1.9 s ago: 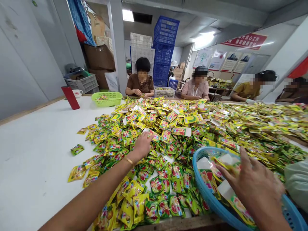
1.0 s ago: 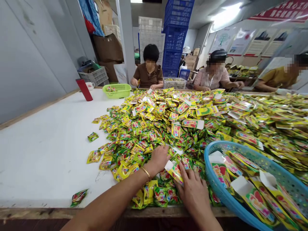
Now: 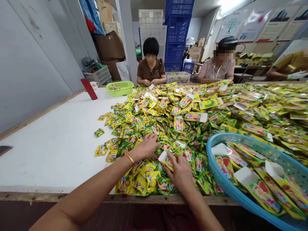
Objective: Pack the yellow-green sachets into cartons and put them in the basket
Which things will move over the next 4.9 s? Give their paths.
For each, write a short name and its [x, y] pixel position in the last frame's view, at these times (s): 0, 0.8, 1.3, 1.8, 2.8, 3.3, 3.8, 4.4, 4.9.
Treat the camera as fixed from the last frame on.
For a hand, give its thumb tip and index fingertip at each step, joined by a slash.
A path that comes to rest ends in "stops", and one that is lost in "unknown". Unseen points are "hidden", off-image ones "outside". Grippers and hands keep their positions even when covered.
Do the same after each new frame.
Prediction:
yellow fruit-print carton: [167, 161] [168, 164] [168, 162] [169, 163] [167, 164] [166, 162] [167, 163] [200, 152] [222, 160]
yellow-green sachet: [155, 138] [162, 151] [163, 149] [166, 152] hidden hidden hidden hidden hidden
left hand: [153, 150]/[157, 149] [165, 149]/[165, 151] [165, 152]/[165, 148] [167, 153]/[170, 146] [163, 157]/[166, 154] [158, 156]/[160, 161] [169, 160]/[163, 163] [170, 137]/[174, 140] [179, 133]/[176, 127]

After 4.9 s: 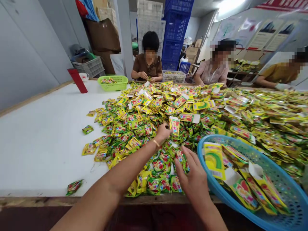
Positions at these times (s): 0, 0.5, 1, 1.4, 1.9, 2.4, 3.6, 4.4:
yellow fruit-print carton: [174, 126] [173, 157] [173, 156] [166, 158] [163, 160] [163, 165] [162, 169] [161, 166]
yellow-green sachet: hidden hidden [144, 164] [155, 183] [147, 162] [158, 152] hidden hidden
left hand: [173, 133]/[170, 127] [141, 180]/[144, 170] [148, 164]/[145, 166] [153, 190]/[155, 180] [153, 168]/[152, 163] [163, 154]/[161, 154] [160, 163]/[163, 165] [159, 161]/[160, 159]
right hand: [177, 160]/[180, 146] [168, 160]/[179, 146] [167, 160]/[181, 147] [162, 163]/[169, 149] [161, 165]/[166, 151] [161, 167]/[165, 152] [159, 173]/[163, 155] [158, 172]/[163, 156]

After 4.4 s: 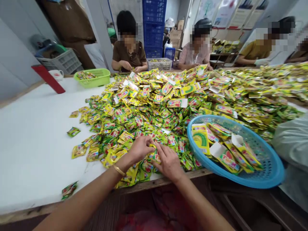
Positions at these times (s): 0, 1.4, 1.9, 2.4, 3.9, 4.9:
yellow fruit-print carton: [155, 154] [221, 152] [227, 160] stops
yellow fruit-print carton: [158, 99] [156, 96] [166, 145] [160, 154] [151, 152] [150, 153]
yellow-green sachet: hidden hidden hidden [130, 150] [148, 142] hidden
left hand: [152, 150]/[153, 147] [163, 105]/[159, 96] [162, 149]/[162, 135] [135, 155]/[135, 148] [147, 144]/[148, 148] [150, 146]/[153, 147]
right hand: [152, 159]/[155, 144] [207, 144]/[224, 126] unknown

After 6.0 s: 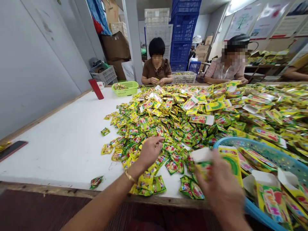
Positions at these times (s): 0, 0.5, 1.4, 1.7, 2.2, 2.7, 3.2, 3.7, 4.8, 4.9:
yellow fruit-print carton: [204, 164] [274, 194] stops
yellow fruit-print carton: [202, 119] [202, 119] [193, 122] [191, 123] [183, 126] [172, 171] [170, 178] [163, 164] [161, 170] [161, 171]
yellow-green sachet: hidden hidden [148, 148] [150, 148] [157, 154] [141, 152] [132, 137] [151, 152] [158, 159] hidden
left hand: [163, 145]/[166, 142] [158, 145]/[157, 147] [151, 149]/[150, 147] [153, 152]/[154, 148] [153, 159]/[157, 150] [148, 151]/[145, 148] [138, 137]/[135, 135] [156, 152]/[154, 149] [158, 162]/[158, 164] [158, 163]/[158, 165]
right hand: [198, 166]/[216, 150] [201, 161]/[208, 144] [189, 116]/[194, 113] [192, 121]/[198, 120] [180, 127]/[185, 123] [169, 162]/[175, 153] [172, 175]/[161, 168] [161, 169]/[166, 157] [158, 172]/[163, 156] [157, 173]/[163, 156]

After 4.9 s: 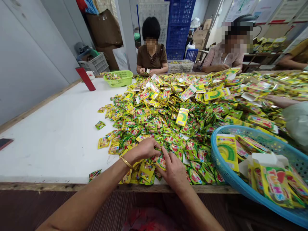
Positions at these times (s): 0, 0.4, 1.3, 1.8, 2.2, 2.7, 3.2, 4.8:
yellow fruit-print carton: [161, 161] [162, 162] [160, 162] [205, 169] [271, 179] stops
yellow fruit-print carton: [182, 117] [182, 117] [182, 117] [182, 117] [182, 117] [183, 113] [151, 202] hidden
yellow fruit-print carton: [188, 93] [188, 93] [188, 93] [188, 93] [188, 93] [188, 93] [188, 93] [181, 93]
yellow-green sachet: hidden hidden hidden hidden hidden [142, 137] [144, 143] [143, 131]
left hand: [159, 154]/[158, 156] [159, 153]/[163, 157] [160, 160]/[155, 161] [155, 145]/[156, 141] [144, 137]/[143, 138] [145, 137]/[142, 139] [148, 145]/[146, 142] [142, 128]/[145, 127]

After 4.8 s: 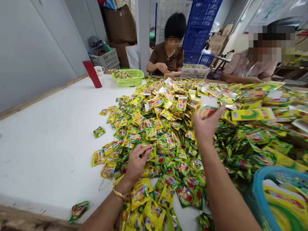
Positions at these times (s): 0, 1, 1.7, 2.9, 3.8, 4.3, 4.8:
yellow fruit-print carton: [208, 109] [165, 192] [173, 194] hidden outside hidden hidden
yellow fruit-print carton: [251, 115] [251, 115] [251, 115] [251, 115] [251, 115] [251, 115] [237, 107]
yellow-green sachet: [150, 153] [161, 183] hidden hidden hidden hidden hidden
yellow-green sachet: hidden hidden hidden [161, 198] outside [175, 200] [173, 183]
left hand: [150, 150]/[154, 147] [164, 188]/[168, 185] [175, 196]/[180, 181] [153, 211]/[157, 205] [174, 230]/outside [181, 202]/[182, 194] [178, 179]/[174, 174]
right hand: [196, 115]/[219, 105] [162, 200]/[172, 177] [168, 204]/[184, 181] unknown

